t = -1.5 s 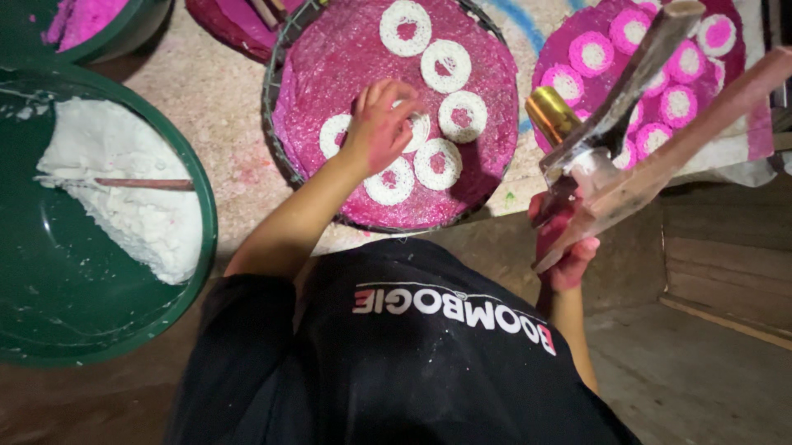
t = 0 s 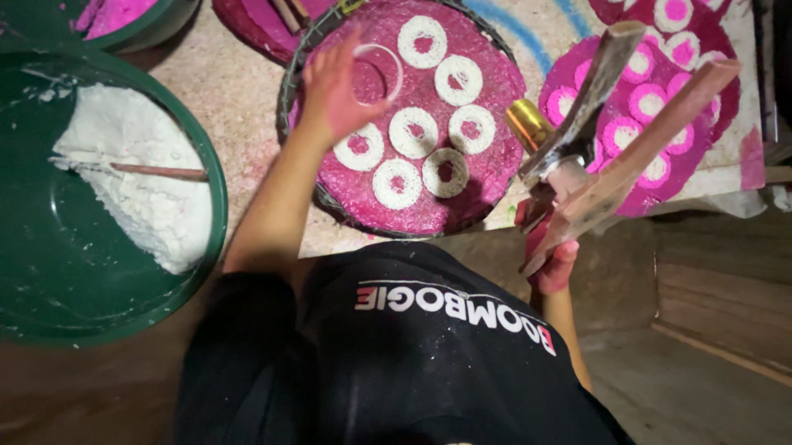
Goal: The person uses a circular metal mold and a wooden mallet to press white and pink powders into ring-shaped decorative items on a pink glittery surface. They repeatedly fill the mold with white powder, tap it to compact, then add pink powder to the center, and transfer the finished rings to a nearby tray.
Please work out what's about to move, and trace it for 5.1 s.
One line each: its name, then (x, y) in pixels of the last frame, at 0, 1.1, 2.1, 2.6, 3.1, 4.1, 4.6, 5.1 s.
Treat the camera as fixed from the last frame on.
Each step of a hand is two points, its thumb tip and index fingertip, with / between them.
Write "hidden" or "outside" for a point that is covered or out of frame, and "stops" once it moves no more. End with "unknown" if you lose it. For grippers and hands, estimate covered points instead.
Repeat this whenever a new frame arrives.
thin white ring mold: (374, 75) (390, 133) (387, 132) (387, 132) (387, 132) (374, 157) (375, 169) (380, 170)
wooden white-dough press with brass nozzle: (582, 173) (560, 161) (410, 100) (408, 93) (391, 99) (564, 137) (541, 139) (493, 136)
round dark basket tray with glittery pink liner: (402, 114) (425, 125) stops
left hand: (392, 115)/(354, 33) (397, 164)/(365, 95) (282, 33)/(313, 49) (304, 36)/(323, 48) (285, 33)/(313, 57) (385, 189)/(349, 110) (386, 207)/(354, 129) (392, 185)/(349, 117)
right hand: (576, 252)/(551, 195) (546, 247)/(533, 176) (455, 105)/(465, 147) (445, 103)/(467, 132) (426, 110)/(440, 137) (598, 184)/(539, 165) (582, 181)/(524, 164) (530, 164)/(483, 171)

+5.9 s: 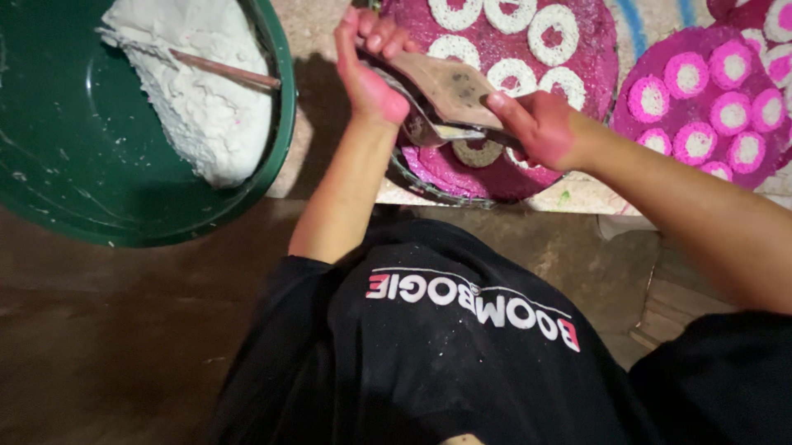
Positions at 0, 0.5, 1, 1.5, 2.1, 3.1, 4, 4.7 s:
thin white ring mold: (429, 123) (424, 122) (424, 122) (422, 125) (365, 180) hidden (296, 163) (296, 163)
wooden white-dough press with brass nozzle: (448, 96) (438, 73) (488, 81) (602, 108) outside hidden outside outside
left hand: (348, 13)/(363, 36) outside/(350, 15) (406, 42)/(402, 29) (438, 160)/(409, 86) (378, 207)/(337, 145) (384, 216)/(381, 167) outside/(316, 422) outside
right hand: (492, 97)/(502, 138) (479, 87)/(486, 105) (547, 89)/(554, 123) (633, 156)/(571, 159) outside outside outside/(432, 409) outside

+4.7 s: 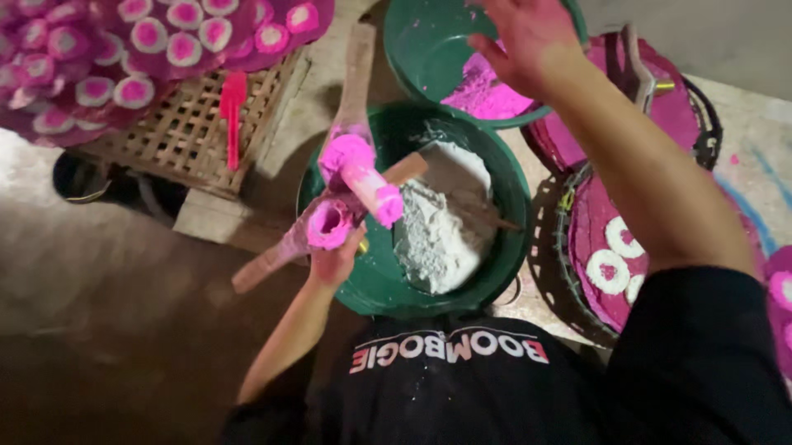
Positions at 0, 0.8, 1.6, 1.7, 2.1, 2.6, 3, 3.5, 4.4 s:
pink-stained wooden dough press: (340, 198) (315, 204) (331, 193) (336, 187) (344, 161) (401, 153) (380, 154) (383, 151) (372, 131)
wood-handled spatula coated in pink dough: (557, 41) (509, 13) (478, 64) (466, 38) (409, 43) (466, 128) (485, 147) (471, 155) (468, 111)
left hand: (366, 224)/(364, 212) (341, 214)/(322, 194) (355, 196)/(336, 182) (358, 192)/(341, 179) (368, 168)/(346, 146) (400, 175)/(389, 131) (378, 170)/(382, 152) (393, 165)/(381, 129) (373, 143)/(355, 87)
right hand: (485, 52)/(484, 15) (514, 11)/(523, 13) (496, 67)/(483, 66) (483, 44)/(469, 43) (447, 54)/(428, 44) (485, 138)/(466, 133) (519, 158)/(498, 153) (501, 177)/(489, 162) (497, 134)/(492, 119)

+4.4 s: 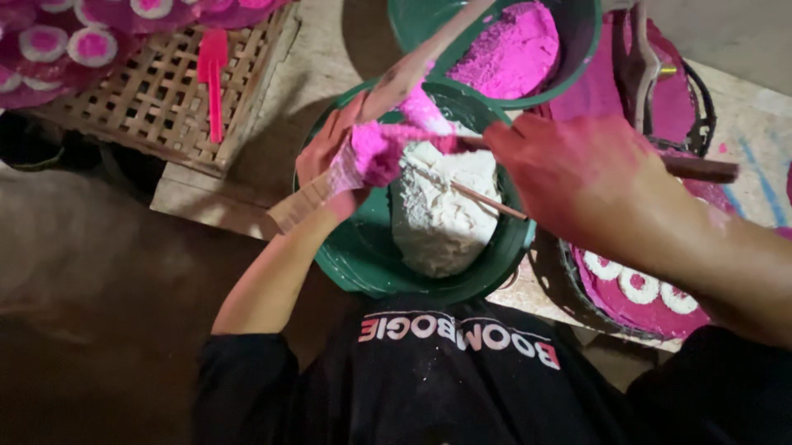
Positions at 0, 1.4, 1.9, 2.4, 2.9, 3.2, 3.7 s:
pink-stained wooden dough press: (377, 136) (374, 142) (392, 158) (354, 91) (361, 88) (336, 68) (479, 207)
wood-handled spatula coated in pink dough: (495, 145) (456, 165) (455, 180) (429, 178) (436, 176) (565, 56) (573, 59)
left hand: (378, 152)/(364, 89) (375, 153)/(372, 116) (393, 164)/(385, 120) (364, 100)/(334, 63) (380, 101)/(352, 49) (358, 119)/(360, 102) (431, 227)/(450, 208)
right hand: (524, 171)/(519, 152) (475, 185)/(457, 163) (462, 181)/(439, 153) (442, 198)/(425, 158) (444, 187)/(437, 158) (561, 92)/(568, 53) (543, 207)/(557, 95)

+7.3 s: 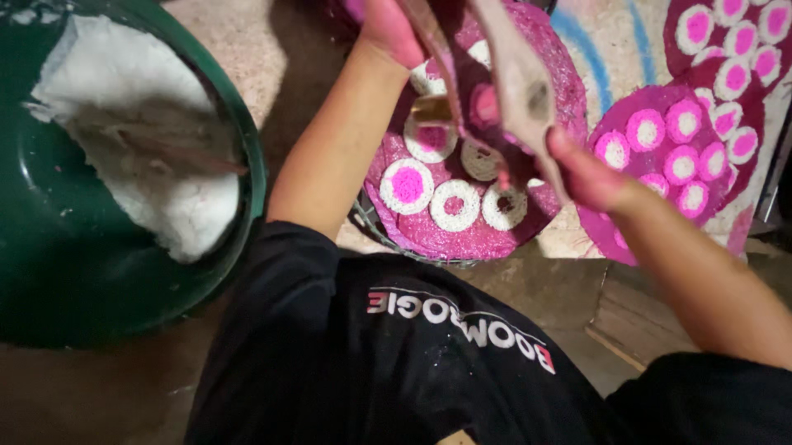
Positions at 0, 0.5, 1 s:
pink-stained wooden dough press: (495, 93) (474, 59) (495, 105)
right hand: (556, 123)/(496, 148) (525, 85)/(500, 130) (545, 135)/(504, 166)

